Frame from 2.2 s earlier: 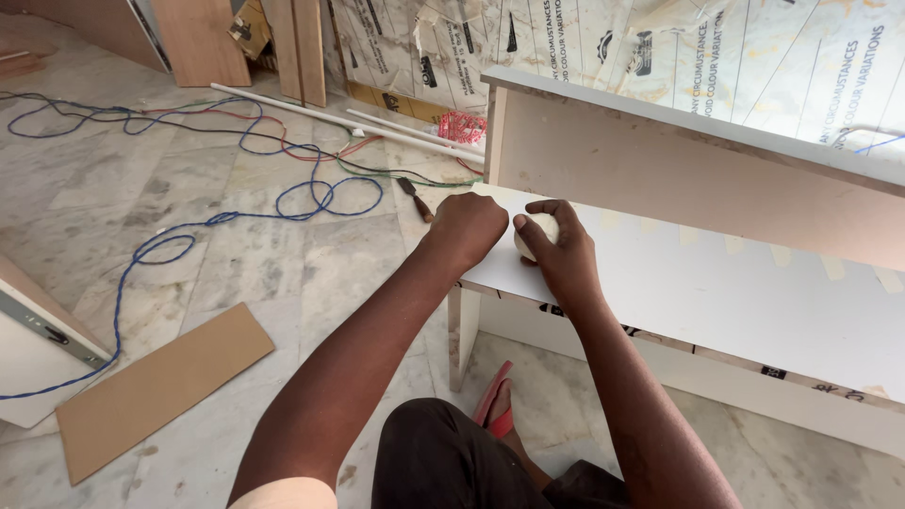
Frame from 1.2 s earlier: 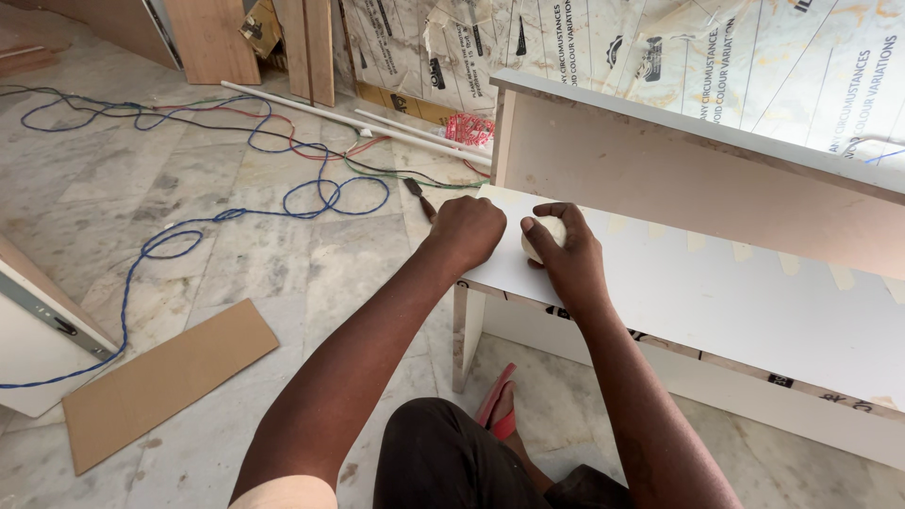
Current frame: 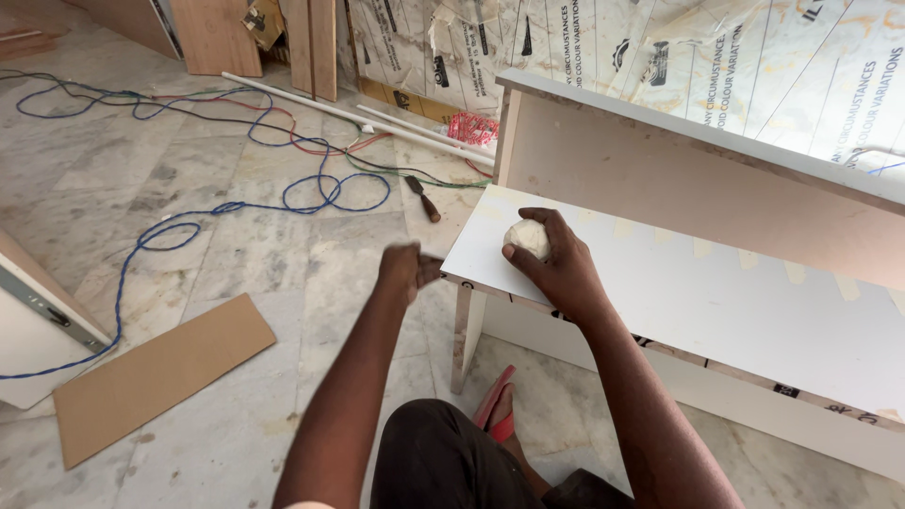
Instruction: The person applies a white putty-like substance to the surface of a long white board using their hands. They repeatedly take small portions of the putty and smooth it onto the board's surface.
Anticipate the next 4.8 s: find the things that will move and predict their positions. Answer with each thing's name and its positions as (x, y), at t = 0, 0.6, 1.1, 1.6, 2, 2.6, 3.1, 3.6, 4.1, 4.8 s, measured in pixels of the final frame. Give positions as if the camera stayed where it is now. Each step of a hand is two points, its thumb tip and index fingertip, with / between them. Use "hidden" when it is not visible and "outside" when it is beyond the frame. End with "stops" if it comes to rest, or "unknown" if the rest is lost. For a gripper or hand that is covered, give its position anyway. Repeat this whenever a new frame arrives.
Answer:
off-white ball of wadded masking tape: (527, 242) (528, 243) (513, 239) (523, 231) (520, 229) (529, 230) (522, 225) (529, 225) (560, 233) (589, 244)
small strip of masking tape: hidden (381, 227) (499, 195) hidden hidden hidden hidden hidden hidden hidden
left hand: (420, 240)/(432, 249) (370, 216)/(367, 224) (505, 195)/(491, 194) (522, 221)/(516, 206) (512, 215)/(521, 204) (513, 213)/(522, 210) (504, 207)/(515, 200) (514, 208)/(523, 217) (547, 220)/(547, 206) (491, 214)/(498, 219)
right hand: (505, 249)/(526, 217) (507, 251)/(522, 217) (499, 258)/(536, 198) (514, 237)/(531, 203) (507, 244)/(533, 208) (520, 244)/(531, 205) (524, 271)/(524, 192) (525, 244)/(535, 202) (566, 219)/(553, 201) (567, 240)/(569, 225)

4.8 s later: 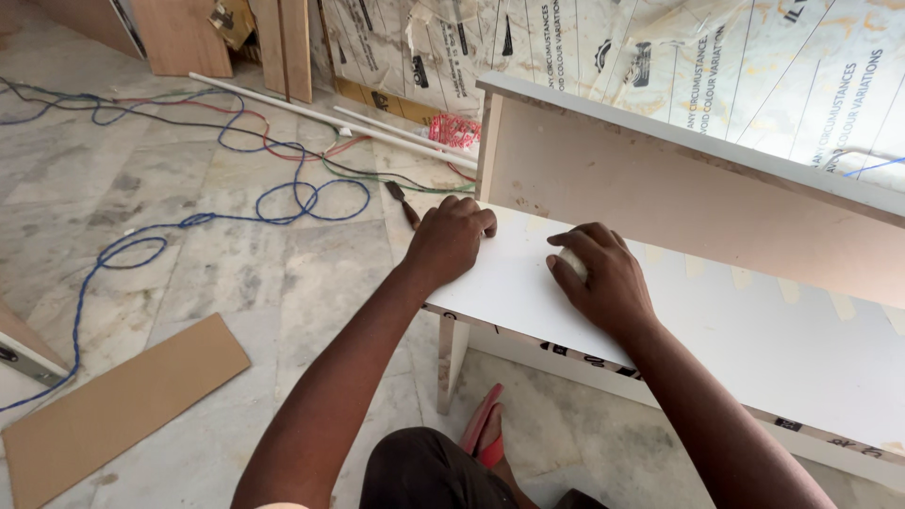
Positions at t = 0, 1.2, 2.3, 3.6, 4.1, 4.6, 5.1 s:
off-white ball of wadded masking tape: (577, 264) (581, 258) (580, 256) (581, 253) (515, 239) (514, 242) (511, 230)
small strip of masking tape: hidden hidden hidden hidden (459, 214) (430, 204) (399, 193)
left hand: (474, 232)/(481, 236) (477, 231)/(485, 237) (472, 231)/(491, 236) (457, 198)/(450, 206) (467, 221)/(450, 221) (425, 254)/(432, 260) (408, 195)/(396, 197)
right hand: (554, 260)/(556, 244) (557, 252)/(565, 240) (558, 251)/(564, 238) (556, 248)/(565, 237) (493, 237)/(507, 219) (494, 253)/(507, 217) (488, 241)/(519, 201)

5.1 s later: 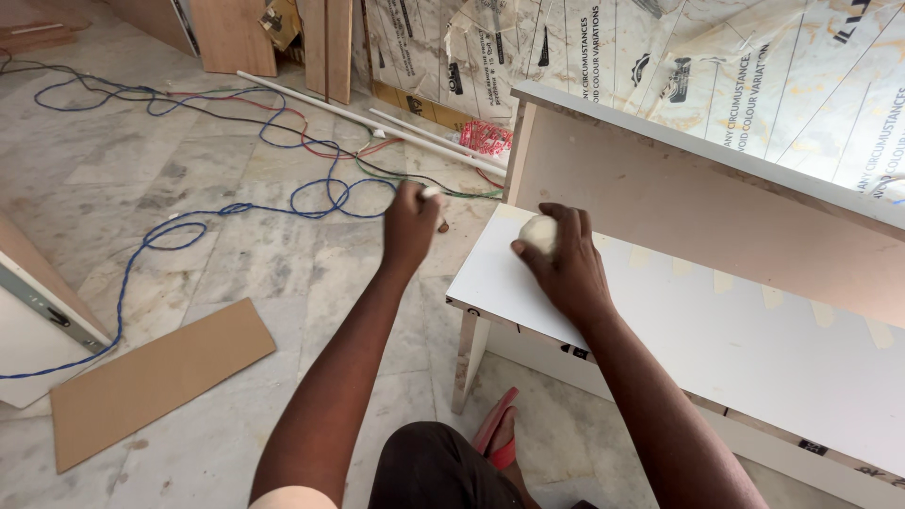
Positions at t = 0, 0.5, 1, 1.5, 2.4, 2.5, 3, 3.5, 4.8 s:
off-white ball of wadded masking tape: (539, 236) (530, 239) (536, 242) (531, 229) (540, 226) (540, 229) (563, 234) (584, 236) (589, 234)
small strip of masking tape: (430, 194) (515, 200) hidden hidden hidden hidden hidden hidden hidden
left hand: (438, 196)/(426, 198) (521, 207)/(507, 199) (548, 243)/(550, 226) (533, 217)/(521, 184) (534, 233)/(534, 210) (536, 246)/(531, 207) (545, 264)/(545, 204) (502, 214)/(503, 205) (519, 209)/(529, 209)
right hand: (516, 245)/(549, 208) (502, 261)/(545, 207) (515, 260)/(547, 194) (518, 251)/(536, 201) (532, 251)/(529, 210) (528, 253)/(521, 229) (535, 238)/(561, 201) (575, 210)/(586, 216) (592, 203)/(595, 218)

